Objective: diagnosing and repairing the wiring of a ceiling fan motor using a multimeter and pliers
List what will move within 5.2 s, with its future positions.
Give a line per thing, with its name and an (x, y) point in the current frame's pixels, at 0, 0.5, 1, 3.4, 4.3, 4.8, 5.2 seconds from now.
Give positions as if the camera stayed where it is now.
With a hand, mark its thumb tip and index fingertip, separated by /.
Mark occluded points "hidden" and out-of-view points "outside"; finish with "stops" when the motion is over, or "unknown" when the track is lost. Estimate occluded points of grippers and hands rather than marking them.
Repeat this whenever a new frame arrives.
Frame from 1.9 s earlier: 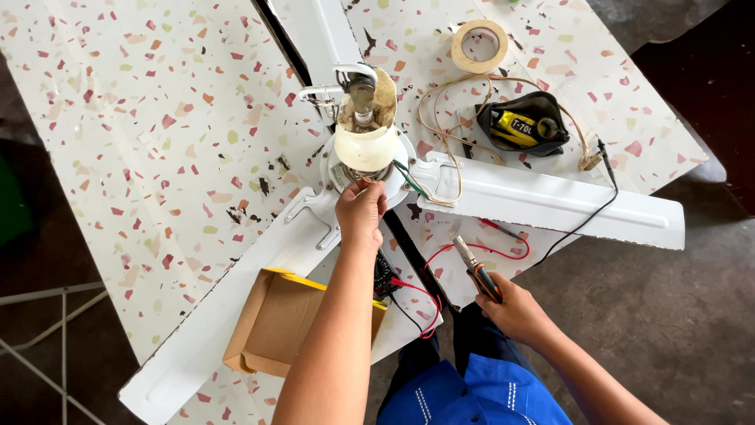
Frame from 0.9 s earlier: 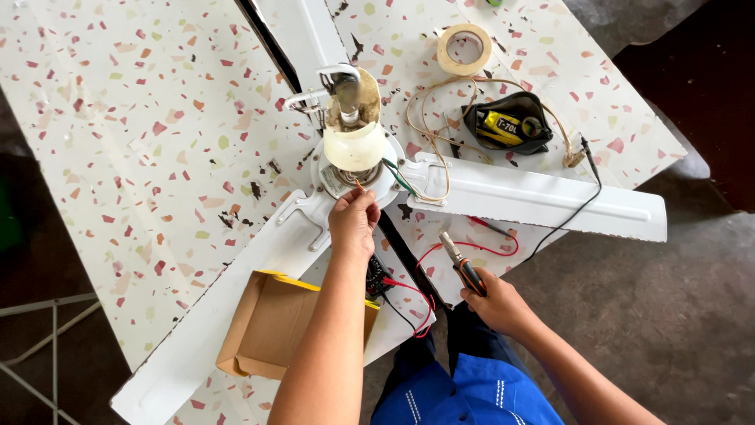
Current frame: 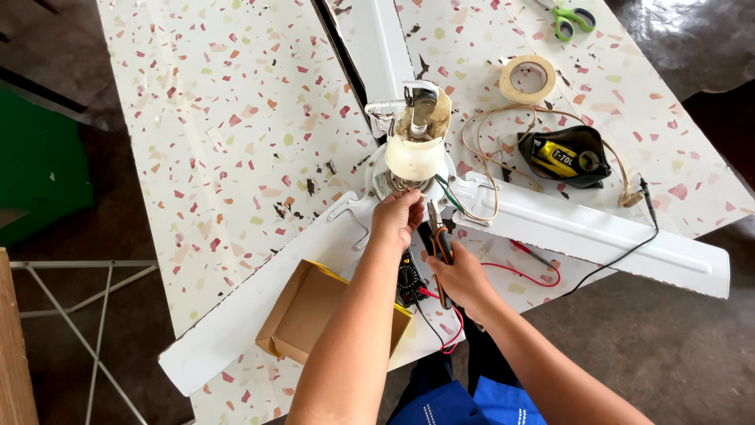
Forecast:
orange and black pliers: (440, 242) (434, 228) (437, 228) (636, 139) stops
yellow cardboard box: (319, 314) (319, 314) (319, 314) (319, 314) (339, 323) stops
left hand: (420, 190)/(414, 192) (422, 189)/(415, 191) (424, 189)/(416, 190) (435, 397)/(426, 390) (364, 357)/(356, 349) (376, 320)/(354, 315) (370, 332)/(358, 325)
right hand: (435, 259)/(436, 258) (430, 248)/(438, 237) (429, 250)/(430, 244) (616, 152)/(612, 140) (400, 328)/(395, 321) (407, 328)/(399, 310) (453, 279)/(442, 274)

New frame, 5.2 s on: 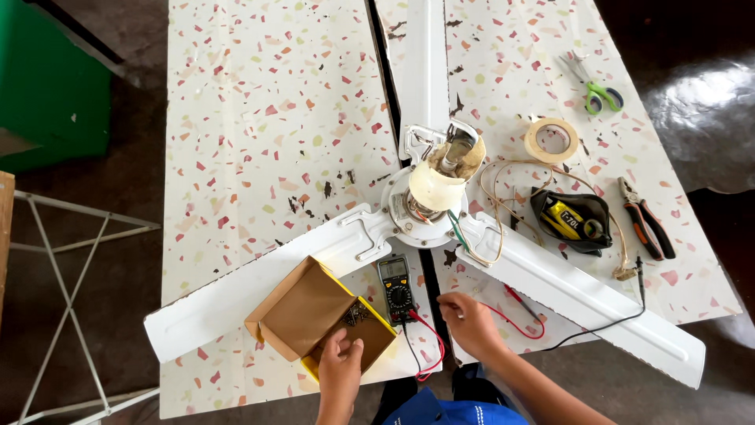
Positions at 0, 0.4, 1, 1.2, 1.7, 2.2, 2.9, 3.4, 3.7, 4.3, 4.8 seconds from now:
red multimeter probe: (523, 303) (523, 303) (516, 295) (513, 301) (541, 379) (640, 359) (689, 314) (471, 345) (439, 309) stops
black multimeter probe: (639, 275) (639, 275) (639, 275) (639, 275) (639, 275) (639, 275) (687, 277) (454, 329) (426, 297) stops
left hand: (357, 341)/(345, 332) (376, 344)/(370, 332) (407, 350)/(407, 341) (401, 351)/(402, 344) (442, 382)/(434, 385) (436, 387)/(433, 388) (437, 411)/(431, 397) (394, 296)/(388, 313) (401, 289)/(384, 295) stops
right hand: (447, 308)/(437, 301) (479, 339)/(472, 333) (527, 326)/(520, 301) (521, 324)/(522, 304) (521, 374)/(516, 380) (649, 347)/(647, 327) (690, 311)/(698, 295) (456, 337)/(458, 361) (420, 313)/(420, 313) stops

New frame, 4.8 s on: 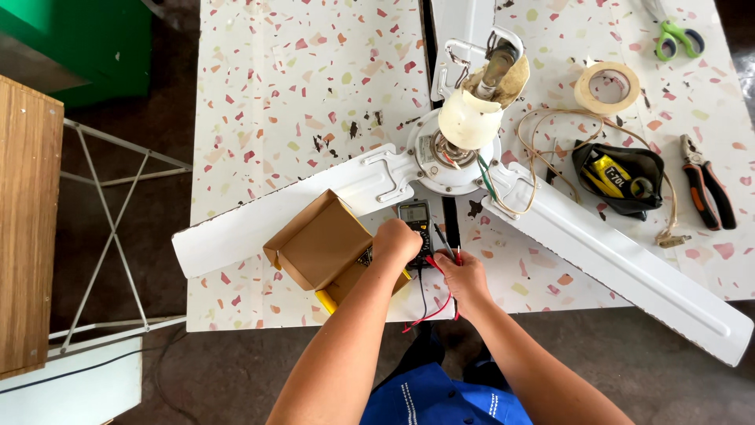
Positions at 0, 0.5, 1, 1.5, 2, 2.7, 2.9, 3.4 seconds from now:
red multimeter probe: (458, 257) (486, 314) (484, 317) (543, 330) (609, 344) (668, 419) (666, 424) (664, 390)
black multimeter probe: (446, 244) (480, 269) (457, 292) hidden hidden (595, 396) (609, 396) (608, 384)
left hand: (415, 232)/(402, 239) (425, 240)/(412, 261) (470, 276)/(478, 295) unknown
right hand: (440, 256)/(440, 255) (483, 285)/(469, 285) (464, 310)/(455, 311) unknown

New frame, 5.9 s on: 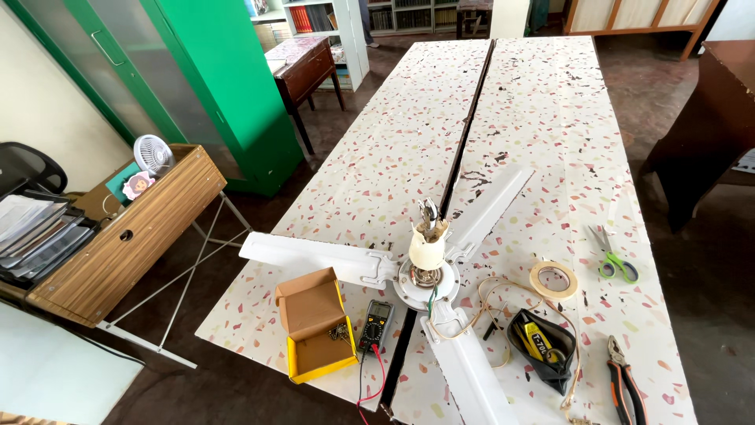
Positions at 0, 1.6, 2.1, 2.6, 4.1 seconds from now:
red multimeter probe: hidden hidden outside (488, 331) (505, 313)
black multimeter probe: hidden outside (368, 403) (397, 337) (434, 286)

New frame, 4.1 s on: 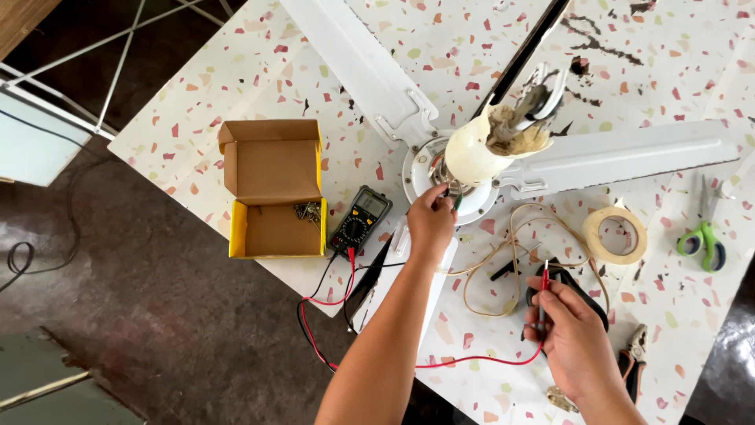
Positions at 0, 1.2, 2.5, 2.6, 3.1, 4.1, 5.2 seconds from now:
red multimeter probe: (544, 287) (453, 199) (454, 197) (454, 197) (453, 196) (479, 257) (493, 325)
black multimeter probe: (454, 201) (446, 221) (449, 203) (449, 203) (448, 202) (475, 289) hidden
left hand: (446, 200)/(447, 184) (452, 200)/(450, 192) (449, 205)/(451, 192) (448, 205)/(450, 192) (448, 205)/(450, 193) (435, 205)/(446, 193) (464, 354)/(482, 326)
right hand: (544, 293)/(529, 283) (452, 203)/(454, 194) (454, 200)/(459, 189) (453, 201)/(458, 188) (452, 200)/(456, 186) (481, 262)/(474, 253) unknown

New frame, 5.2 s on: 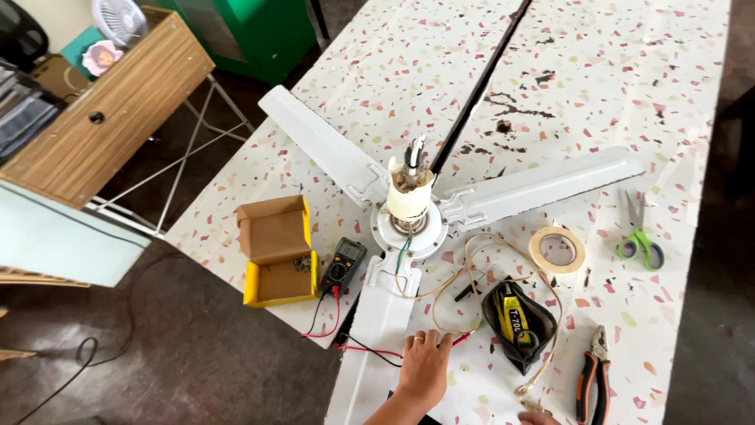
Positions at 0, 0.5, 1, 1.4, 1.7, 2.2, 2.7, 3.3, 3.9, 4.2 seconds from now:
left hand: (437, 367)/(450, 340) (432, 401)/(429, 379) (411, 424)/(401, 406) (398, 418)/(394, 405) (402, 416)/(398, 406) (380, 298)/(380, 293) (398, 223)/(393, 213) (394, 222)/(395, 219) stops

